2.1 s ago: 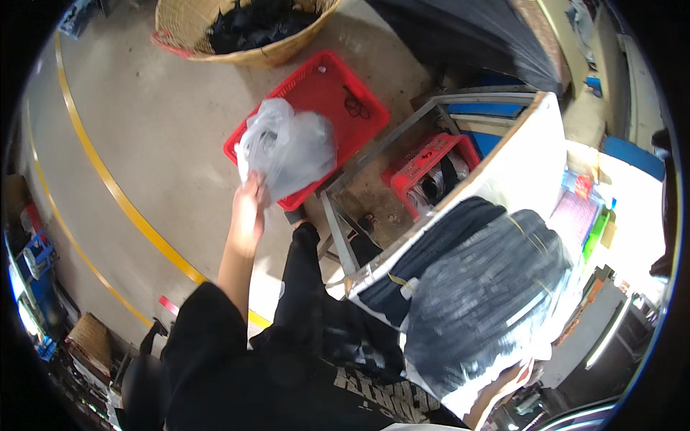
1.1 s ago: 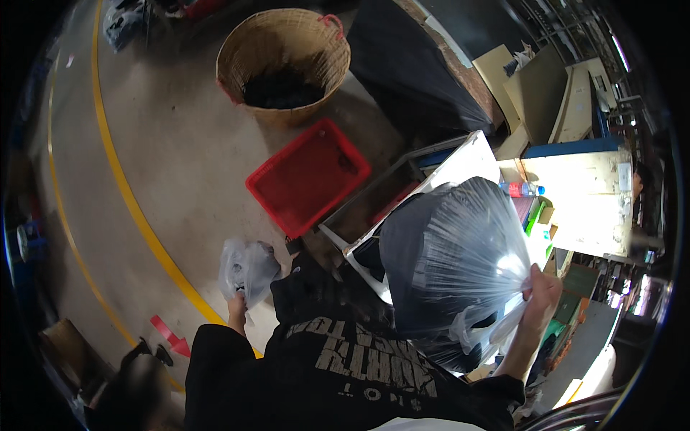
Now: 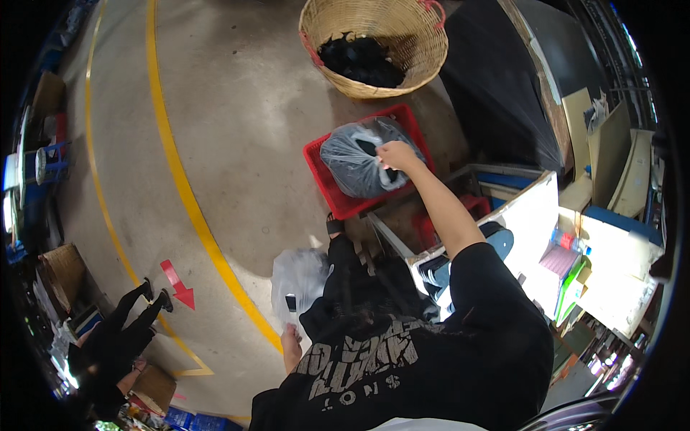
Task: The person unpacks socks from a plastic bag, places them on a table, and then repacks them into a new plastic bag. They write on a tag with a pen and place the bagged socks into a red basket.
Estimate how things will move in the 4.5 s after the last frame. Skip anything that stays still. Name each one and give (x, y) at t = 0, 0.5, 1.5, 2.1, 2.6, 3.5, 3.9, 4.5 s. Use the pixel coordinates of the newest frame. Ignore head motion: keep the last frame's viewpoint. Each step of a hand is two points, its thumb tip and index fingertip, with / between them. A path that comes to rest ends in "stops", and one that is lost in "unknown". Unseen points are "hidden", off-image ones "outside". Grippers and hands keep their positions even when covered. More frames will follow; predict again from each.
white translucent plastic bag: (300, 284) (297, 269) (572, 160) (582, 298) (589, 303) (588, 310) (585, 316) (572, 302)
large clear bag of dark fabric: (361, 157) (378, 166) stops
black smartphone: (512, 290) (512, 290) (512, 290) (516, 288) (506, 297) (515, 328) stops
left hand: (286, 321)/(294, 327) (273, 284)/(278, 289) unknown
right hand: (372, 157)/(377, 163) (415, 292)/(406, 286) (483, 354)/(484, 350) (497, 291)/(510, 290) (490, 292)/(507, 300) (533, 249)/(534, 238) (494, 220)/(517, 204) (502, 281)/(511, 275)

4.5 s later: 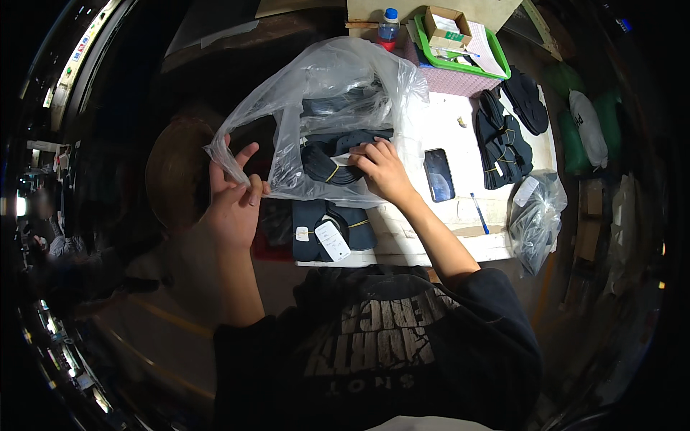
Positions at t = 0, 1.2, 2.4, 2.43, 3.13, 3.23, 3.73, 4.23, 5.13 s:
white translucent plastic bag: (329, 119) (338, 118) (279, 131) (279, 131) (342, 101) (340, 101) (328, 107) (321, 108) (331, 99)
clear plastic bag with dark bundles: hidden hidden (375, 188) (369, 202) (378, 216) stops
left hand: (241, 189)/(232, 139) (299, 181)/(300, 175) (262, 209)/(234, 174) (278, 221)/(251, 175) (321, 210)/(328, 172) (326, 184)/(307, 142) (248, 160)/(267, 114) (238, 148)/(246, 105) (338, 139)/(324, 107)
right hand: (368, 172)/(353, 163) (364, 127)/(358, 125) (396, 148)/(385, 133) (383, 200)/(375, 179) (379, 123)/(370, 101) (373, 149)/(361, 130) (369, 65)/(356, 46) (358, 79)/(356, 72) (332, 187)/(341, 176)

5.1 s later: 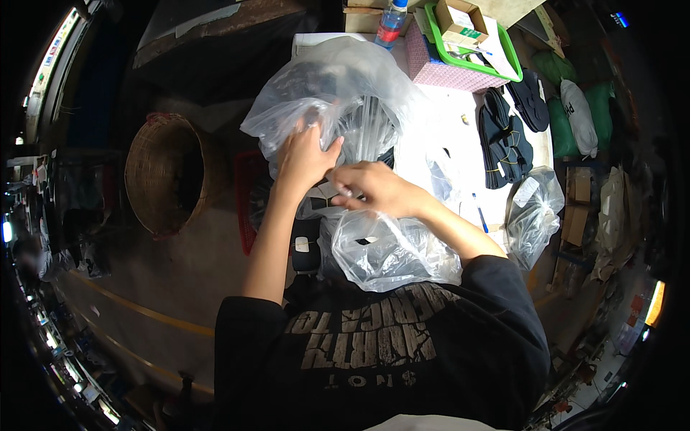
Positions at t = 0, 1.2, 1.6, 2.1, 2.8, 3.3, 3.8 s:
white translucent plastic bag: (329, 97) (330, 103) (329, 97) (337, 90) (342, 130) (355, 128) (343, 123)
clear plastic bag with dark bundles: hidden hidden hidden (360, 95) (523, 230) (535, 268) (496, 233)
left hand: (339, 143)/(321, 107) (291, 120)/(286, 73) (286, 122)/(297, 103) (308, 147)/(331, 126) (276, 225)/(244, 173) (282, 225)/(245, 169) (269, 225)/(218, 173)
right hand: (339, 205)/(348, 192) (344, 120)/(355, 73) (356, 67)/(371, 65) (336, 147)/(340, 91) (617, 228)/(639, 237) (570, 293)/(573, 281) (510, 245)/(528, 239)

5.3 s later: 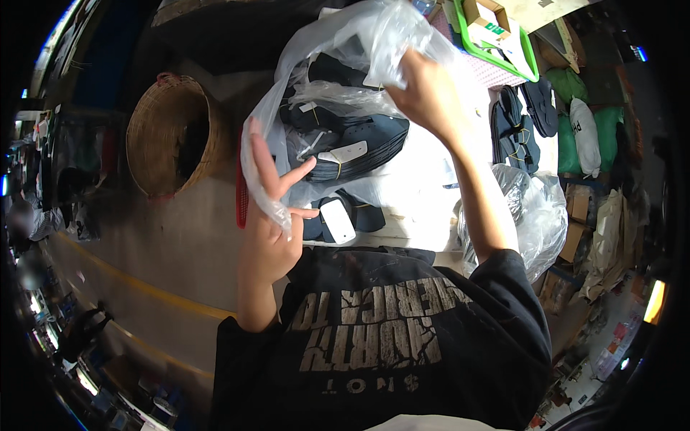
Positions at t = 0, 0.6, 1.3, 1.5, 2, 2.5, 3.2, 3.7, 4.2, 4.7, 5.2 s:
white translucent plastic bag: (345, 102) (356, 96) (176, 123) (179, 156) (268, 180) (271, 197) (278, 203) (278, 203) (278, 203) (278, 203) hidden
U-shaped dark fabric stack with tag: (340, 215) (340, 215) (340, 215) (340, 215) (340, 215) (340, 215) (343, 189) (349, 113) stops
clear plastic bag with dark bundles: (523, 221) (523, 221) (523, 221) (523, 221) (523, 221) (523, 221) (523, 221) (523, 221) (506, 226) (500, 300) (315, 215)
left hand: (292, 207)/(261, 128) (260, 173)/(206, 94) unknown
right hand: (387, 83)/(399, 63) (473, 114)/(490, 107) unknown

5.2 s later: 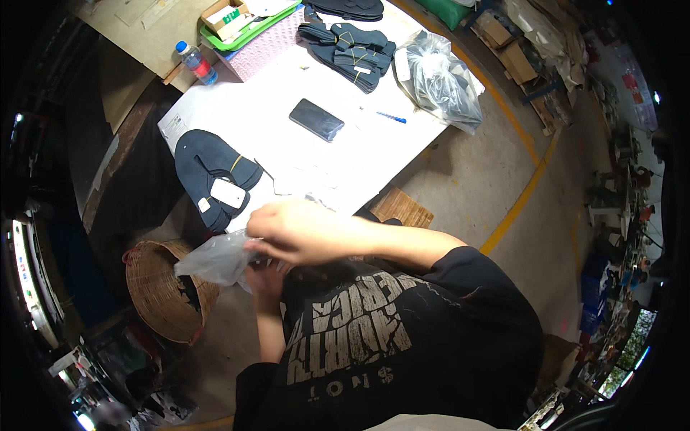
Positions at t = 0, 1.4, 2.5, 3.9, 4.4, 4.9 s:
clear plastic bag with dark bundles: (243, 256) (273, 226) (253, 234) (243, 229) stops
small tied clear bag with label: (440, 81) (430, 203) (394, 204) stops
small dark bundle with white tag: hidden hidden hidden (268, 257) (269, 236) (273, 243)
left hand: (247, 254)/(256, 241) (238, 226)/(227, 220) (246, 291)/(241, 294) (230, 259)/(249, 236) (258, 236)/(252, 225) (262, 243)/(253, 231)
right hand: (251, 250)/(263, 238) (453, 215)/(450, 222) (337, 172)/(341, 153) (299, 254)/(260, 248) (331, 91)/(324, 69) (368, 39)/(373, 37)

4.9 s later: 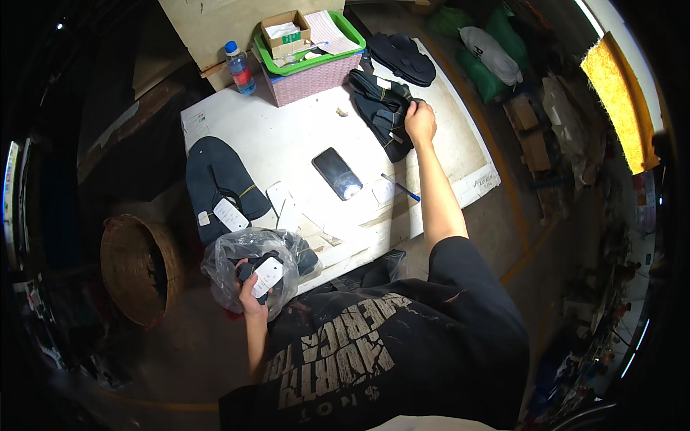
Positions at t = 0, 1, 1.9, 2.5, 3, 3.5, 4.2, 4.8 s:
small dark bundle with white tag: (262, 277) (260, 276) (228, 320) (209, 321) (210, 314) (204, 325) (230, 337) (236, 313)
dark bundle with yellow rubber band: (395, 110) (393, 118) (293, 261) (261, 301) (265, 302) (258, 296) (262, 302) (281, 300)
left hand: (252, 275)/(245, 259) (248, 273)/(245, 258) (213, 300)/(240, 299) (201, 304)/(222, 309) (208, 297)/(223, 299) (197, 312)/(216, 301) (210, 335)/(231, 316) (218, 299)/(244, 293)
right hand: (412, 104)/(417, 103) (394, 125)/(405, 122) (305, 283)/(296, 258) (285, 309)/(261, 286) (295, 308)/(266, 288) (297, 287)/(275, 265) (270, 312)/(267, 277) (284, 308)/(273, 265)

